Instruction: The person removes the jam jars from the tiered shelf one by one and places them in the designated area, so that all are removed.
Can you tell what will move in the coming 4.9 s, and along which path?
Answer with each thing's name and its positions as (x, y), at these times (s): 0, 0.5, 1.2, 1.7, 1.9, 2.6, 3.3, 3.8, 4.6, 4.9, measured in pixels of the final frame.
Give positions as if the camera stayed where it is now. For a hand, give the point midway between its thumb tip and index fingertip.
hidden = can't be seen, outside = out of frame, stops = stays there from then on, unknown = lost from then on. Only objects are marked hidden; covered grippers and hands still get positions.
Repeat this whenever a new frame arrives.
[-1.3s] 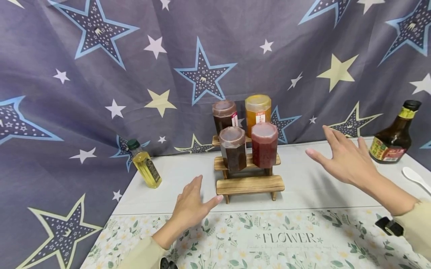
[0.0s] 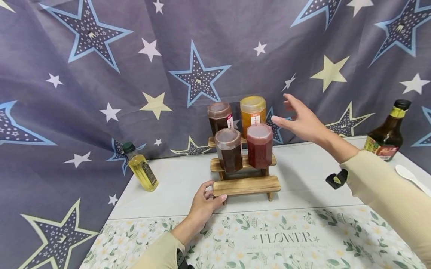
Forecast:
orange jam jar: (253, 114) (253, 114) (253, 114) (254, 114) (256, 113) (285, 110) (305, 132) (305, 153) (305, 159) (305, 159)
right hand: (273, 106) (255, 97) (243, 103) (242, 106) (245, 104) (275, 97) (295, 120) (295, 139) (295, 149) (295, 148)

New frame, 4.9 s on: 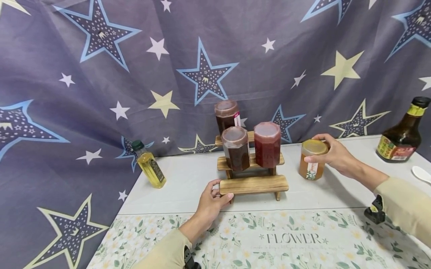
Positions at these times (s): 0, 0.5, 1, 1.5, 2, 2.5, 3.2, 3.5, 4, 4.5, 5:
dark jam jar with pink label: (227, 116) (227, 116) (227, 116) (227, 116) (227, 116) (227, 116) (228, 117) (227, 117) (234, 109) (248, 103) (267, 94)
right hand: (304, 148) (310, 132) (302, 108) (268, 102) (243, 100) (226, 102) (217, 113) (217, 113) (223, 102) (237, 92) (257, 84)

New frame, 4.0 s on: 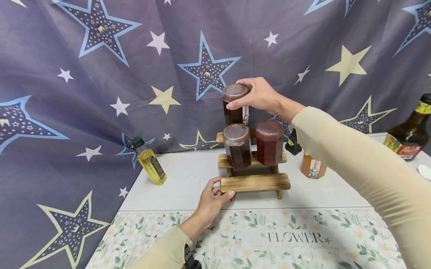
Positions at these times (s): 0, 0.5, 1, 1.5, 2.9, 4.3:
dark jam jar with pink label: (236, 105) (250, 99) (271, 90) (309, 91) (351, 134) (347, 152)
right hand: (224, 98) (240, 88) (260, 80) (301, 81) (344, 122) (338, 142)

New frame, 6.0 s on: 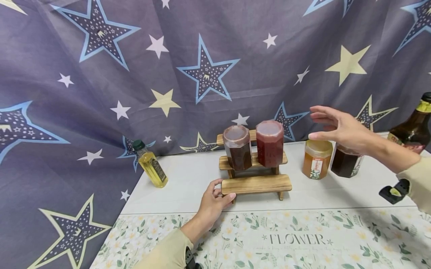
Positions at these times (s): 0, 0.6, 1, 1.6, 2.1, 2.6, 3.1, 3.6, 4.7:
red jam jar: (270, 143) (270, 143) (270, 142) (271, 141) (276, 137) (292, 139) (310, 147) (324, 158) (332, 182)
right hand: (304, 122) (273, 124) (261, 130) (260, 131) (265, 126) (283, 127) (301, 133) (315, 145) (320, 171)

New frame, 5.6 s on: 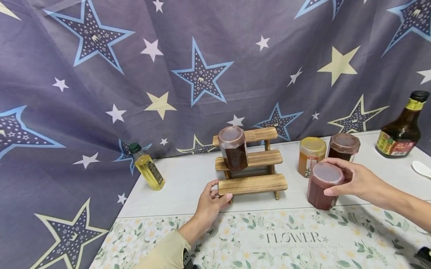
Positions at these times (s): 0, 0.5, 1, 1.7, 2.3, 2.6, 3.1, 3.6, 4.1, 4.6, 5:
dark brown jam jar: (233, 149) (233, 149) (233, 149) (233, 149) (233, 149) (234, 149) (234, 149) (239, 155) (261, 159) (302, 146) (345, 141)
right hand: (318, 174) (320, 162) (301, 143) (252, 135) (224, 136) (220, 138) (219, 139) (225, 147) (247, 149) (290, 133) (332, 126)

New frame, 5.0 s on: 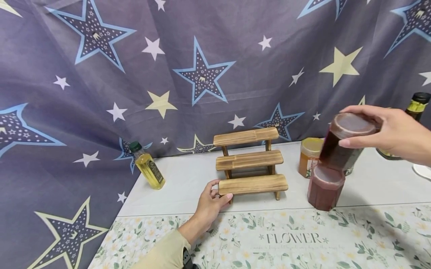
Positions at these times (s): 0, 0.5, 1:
dark brown jam jar: (346, 142) (376, 160) (372, 180)
right hand: (334, 127) (364, 142) (361, 162)

